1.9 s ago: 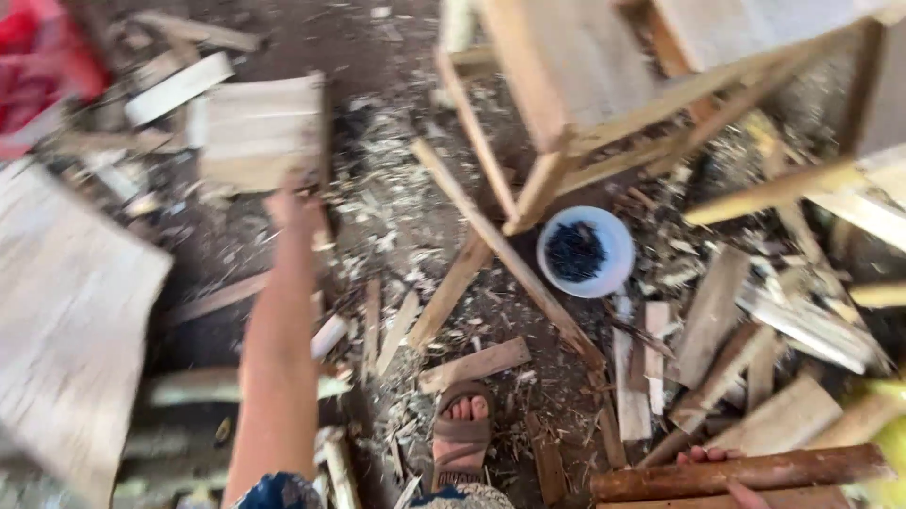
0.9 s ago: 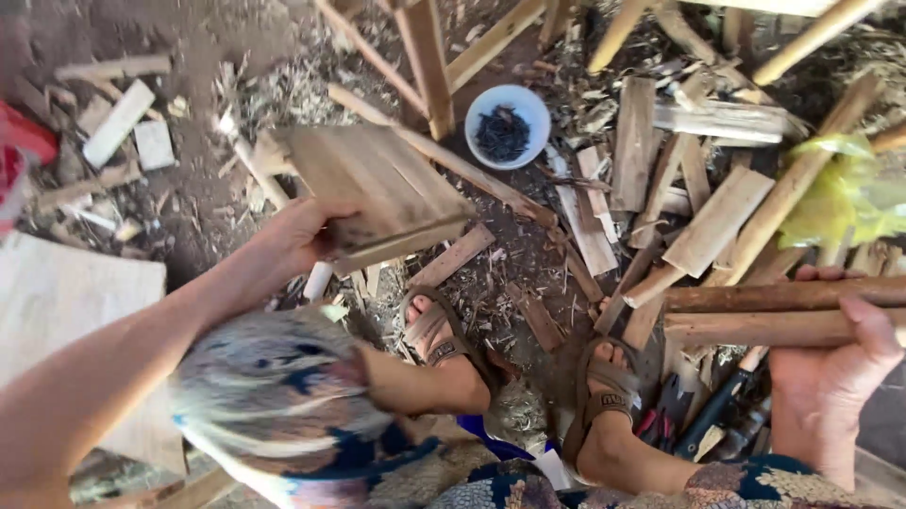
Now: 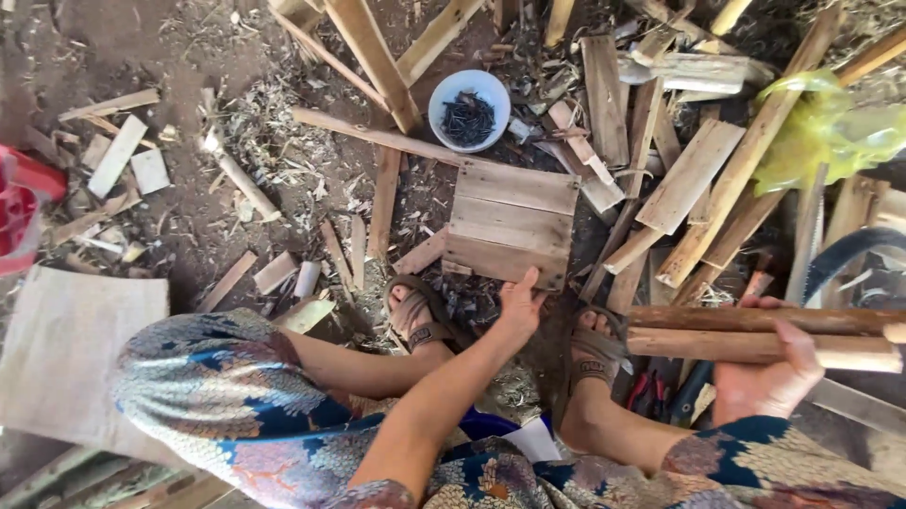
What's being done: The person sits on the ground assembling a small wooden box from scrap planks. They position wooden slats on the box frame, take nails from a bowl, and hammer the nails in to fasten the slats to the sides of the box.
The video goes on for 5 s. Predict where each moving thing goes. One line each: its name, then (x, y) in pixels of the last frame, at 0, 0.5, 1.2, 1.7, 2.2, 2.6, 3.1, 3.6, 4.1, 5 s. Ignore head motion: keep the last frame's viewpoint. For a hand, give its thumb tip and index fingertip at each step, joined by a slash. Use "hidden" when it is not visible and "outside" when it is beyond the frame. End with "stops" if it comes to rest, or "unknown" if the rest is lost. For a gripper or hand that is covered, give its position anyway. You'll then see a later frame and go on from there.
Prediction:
long dark round stick: (764, 320) (633, 237) (552, 198) (523, 202) (536, 189) (539, 181) (537, 188) stops
light round stick: (762, 349) (626, 261) (539, 219) (507, 222) (523, 207) stops
short tan stick: (634, 249) (634, 249) (634, 249) (634, 249) (634, 249) (634, 249) (634, 249) (634, 249) (634, 249) (623, 293)
dark weathered plank: (604, 102) (604, 102) (604, 102) (598, 89) (634, 120) stops
long pale plank: (689, 175) (689, 175) (689, 175) (689, 175) (671, 197) (661, 203) stops
short white plank: (589, 177) (589, 177) (589, 177) (571, 141) (686, 155) (694, 172) stops
short reddish-brown slat: (579, 141) (579, 141) (579, 141) (568, 121) (689, 137) (696, 139) stops
left hand: (534, 268)/(525, 275) (559, 326)/(558, 321) (523, 232)/(558, 181) (508, 233)/(528, 185) (533, 225)/(547, 169) (552, 226)/(554, 173) (559, 222)/(566, 183) (558, 221)/(565, 183) (564, 222)/(571, 182) (562, 208)/(566, 184)
right hand: (774, 324)/(778, 308) (643, 235)/(640, 226) (566, 220)/(571, 215) (603, 143)/(589, 106) (670, 142)/(710, 108) (589, 185)/(596, 167) (596, 187)/(616, 171) (629, 223)/(641, 212) (744, 386)/(767, 392) (615, 356)/(627, 328)

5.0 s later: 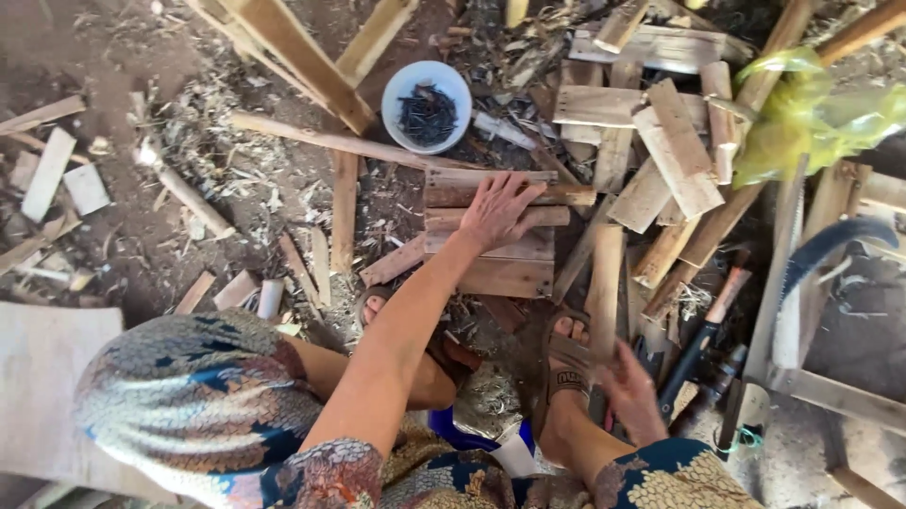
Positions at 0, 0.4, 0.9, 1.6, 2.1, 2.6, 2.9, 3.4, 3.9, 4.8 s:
long dark round stick: (510, 195) (506, 196) (504, 188) (506, 191) (503, 191) (505, 188) (505, 190) (506, 191) (509, 190) (595, 67)
short tan stick: (604, 293) (499, 254) (498, 235) (495, 237) stops
left hand: (537, 215)/(541, 188) (535, 198)/(531, 197) (526, 201)/(537, 179) (526, 205)/(537, 179) (526, 209)/(537, 181) (525, 209)/(532, 176) (524, 209)/(529, 180) (522, 207)/(528, 183) (522, 207)/(529, 170) (529, 205)/(523, 206)
right hand: (598, 368)/(609, 335) (563, 275)/(563, 251) (544, 235)/(571, 216) (572, 222)/(588, 210) (590, 181)/(585, 177) (596, 183)/(584, 183) (606, 192)/(586, 194) (589, 190)/(586, 188) (591, 182)/(589, 187) (549, 206)/(561, 210)

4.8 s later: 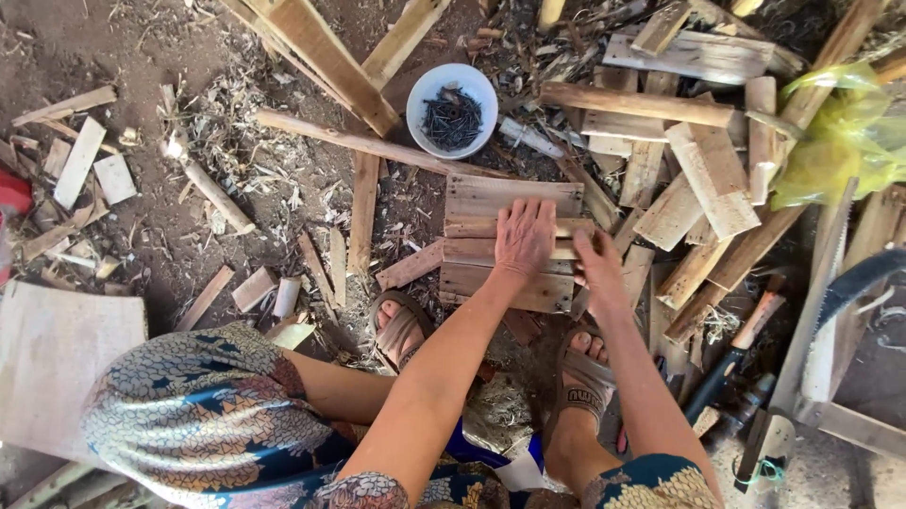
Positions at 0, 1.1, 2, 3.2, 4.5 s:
light round stick: (518, 228) (503, 214) (495, 210) (474, 281) (486, 245)
short tan stick: (512, 250) (524, 223) (519, 222) hidden (533, 265)
dark weathered plank: (637, 123) (637, 123) (872, 142) (500, 256) (490, 247)
short white plank: (712, 184) (711, 183) hidden (681, 220) (681, 220)
left hand: (553, 217)/(547, 218) (520, 246)/(489, 213) (518, 232)/(482, 211) (530, 312)/(471, 274) (504, 297)/(466, 270)
right hand: (575, 222)/(587, 224) (673, 180)/(679, 164) (877, 156)/(879, 106) (480, 272)/(482, 219) (555, 258)/(586, 249)

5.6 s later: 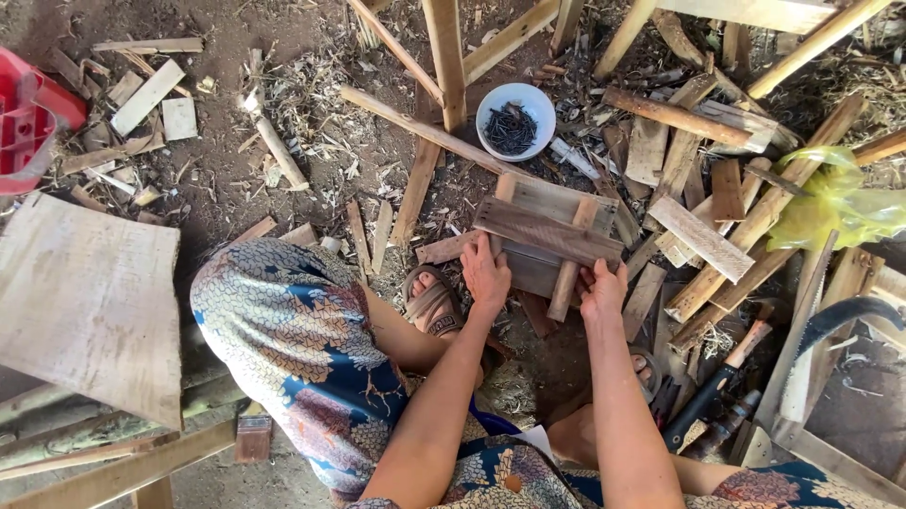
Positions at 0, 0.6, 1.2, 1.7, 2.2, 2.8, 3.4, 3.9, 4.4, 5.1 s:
light round stick: (498, 219) (489, 219) (484, 234) (487, 225) (489, 219) (486, 217) (480, 217) (485, 217) stops
dark weathered plank: (548, 235) (551, 234) (550, 233) (555, 232) (556, 227) (558, 228) (556, 225) (561, 230) stops
long pale plank: (689, 233) (689, 233) (689, 233) (689, 233) (780, 199) (573, 198) (584, 196) (692, 244) (707, 284) (706, 275)
short white plank: (701, 239) (701, 239) (701, 239) (714, 231) (784, 219) stops
narrow brown plank: (678, 164) (678, 164) (678, 164) (678, 164) (678, 164) (678, 164) (678, 164) (678, 164) (678, 164) (683, 184)
left hand: (503, 255)/(486, 238) (497, 242)/(471, 202) (498, 218)/(477, 200) (503, 218)/(482, 197) (505, 215)/(484, 194) (506, 216)/(485, 192) (503, 217)/(482, 191) (505, 217)/(487, 192) stops
right hand: (599, 257)/(621, 261) (603, 256)/(620, 259) (641, 249)/(647, 249) (711, 261)/(766, 244) (833, 223)/(819, 238) (632, 208)/(636, 204) (644, 222)/(650, 217) (728, 304)/(737, 305) (764, 303)/(787, 312) (673, 218)/(689, 220)

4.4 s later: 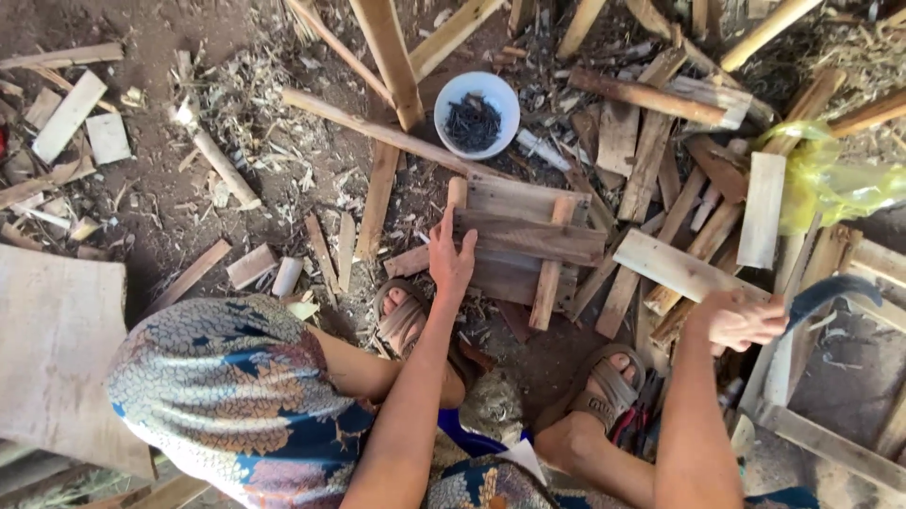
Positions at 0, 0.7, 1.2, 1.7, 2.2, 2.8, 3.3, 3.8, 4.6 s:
short white plank: (762, 211) (762, 211) (762, 211) (762, 211) (762, 211) (762, 211) (762, 211) (762, 211) (783, 208)
whitish streaked plank: (708, 100) (708, 100) (708, 100) (708, 100) (685, 94) (702, 275) (683, 290) (740, 322) (740, 322)
narrow brown plank: (647, 160) (660, 173) (670, 218) stops
right hand: (748, 294)/(772, 302) (652, 210)/(669, 210) (722, 248)/(724, 247) (734, 165)/(733, 161) (734, 116)/(738, 117) (771, 299)/(783, 294) (744, 324)/(762, 322) (751, 317)/(769, 315) (804, 255)/(819, 254)

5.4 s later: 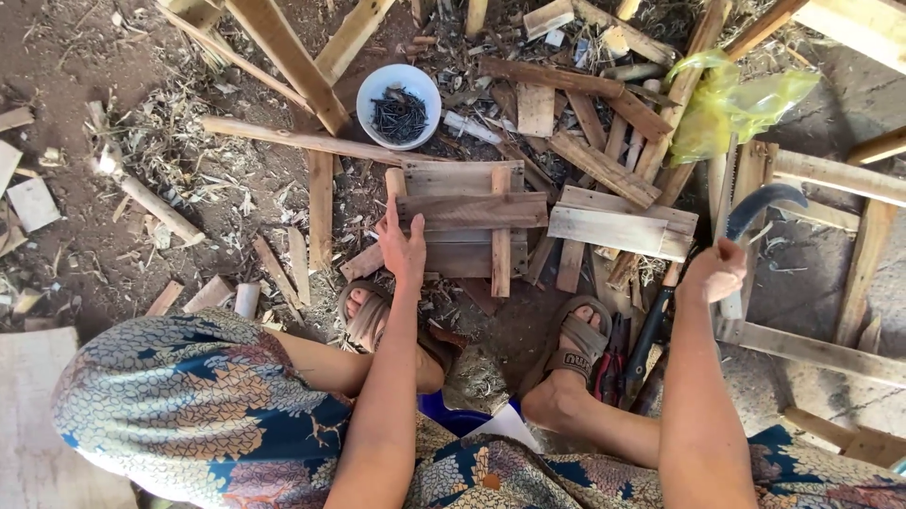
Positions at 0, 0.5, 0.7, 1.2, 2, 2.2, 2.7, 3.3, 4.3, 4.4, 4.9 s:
dark weathered plank: (473, 211) (474, 210) (474, 210) (473, 210) (471, 212) (471, 212) (473, 215) (617, 137) (619, 140) (623, 146) (593, 113)
right hand: (716, 249)/(719, 241) (662, 235)/(687, 249) (665, 245)/(685, 250) (670, 237)/(661, 243) (664, 251)/(674, 269) (629, 227)/(632, 232) (547, 213)/(543, 215) (644, 213)/(645, 208) (684, 178)/(686, 170) (686, 171)/(692, 162) (599, 175)/(613, 162)

